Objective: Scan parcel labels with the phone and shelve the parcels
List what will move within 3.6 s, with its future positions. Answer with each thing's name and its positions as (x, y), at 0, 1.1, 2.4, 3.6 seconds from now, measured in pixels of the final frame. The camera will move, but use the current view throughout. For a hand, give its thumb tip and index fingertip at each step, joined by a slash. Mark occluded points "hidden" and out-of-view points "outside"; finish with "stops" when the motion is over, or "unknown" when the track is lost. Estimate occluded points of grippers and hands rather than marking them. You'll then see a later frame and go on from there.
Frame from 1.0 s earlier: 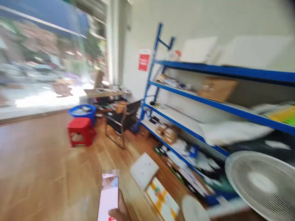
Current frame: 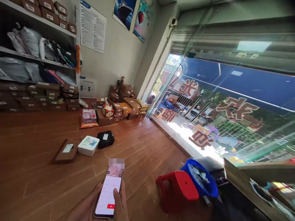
smartphone: (109, 192) (110, 163) (104, 160) (93, 156)
left hand: (105, 179)/(113, 175) (107, 159)/(104, 157) (98, 165)/(96, 158) (86, 160)/(86, 153)
right hand: (116, 189)/(117, 180) (114, 155)/(111, 152) (108, 167)/(105, 152) (94, 155)/(93, 149)

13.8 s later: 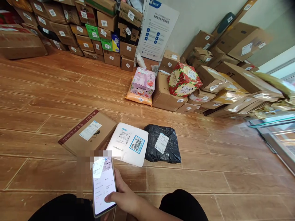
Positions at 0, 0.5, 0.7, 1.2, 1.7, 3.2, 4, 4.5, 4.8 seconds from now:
smartphone: (104, 185) (108, 172) (98, 169) (74, 163) (73, 147) (90, 144) (135, 148) (139, 154) (140, 153)
right hand: (105, 205)/(105, 172) (111, 184)/(110, 161) unknown

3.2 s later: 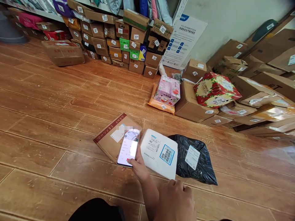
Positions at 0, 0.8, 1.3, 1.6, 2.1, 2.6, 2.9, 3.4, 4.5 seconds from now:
smartphone: (129, 147) (185, 160) (185, 167) (186, 166) (192, 169) (195, 173) (197, 175) (201, 177) (198, 173)
left hand: (189, 203)/(188, 200) (198, 187)/(202, 187) (170, 155)/(177, 154) (175, 155)/(181, 153) (185, 158)/(189, 161) (197, 172)/(186, 159) (198, 177)/(187, 159) (202, 180)/(190, 160) (203, 179)/(189, 160)
right hand: (127, 161)/(134, 139) (194, 168)/(185, 149) (191, 165)/(184, 154) (188, 170)/(186, 154) (198, 177)/(194, 159) (201, 184)/(197, 162) (201, 185)/(199, 165) (212, 191)/(205, 167) (211, 190)/(199, 169)

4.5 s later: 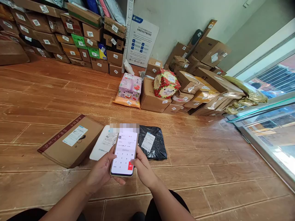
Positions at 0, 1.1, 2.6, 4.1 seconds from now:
smartphone: (124, 152) (126, 153) (125, 151) (131, 158)
left hand: (120, 154)/(126, 144) (119, 154)/(128, 144) (119, 151)/(129, 143) (126, 157)/(128, 148)
right hand: (131, 162)/(125, 148) (126, 168)/(126, 147) (125, 164)/(127, 145) (143, 140)/(142, 142)

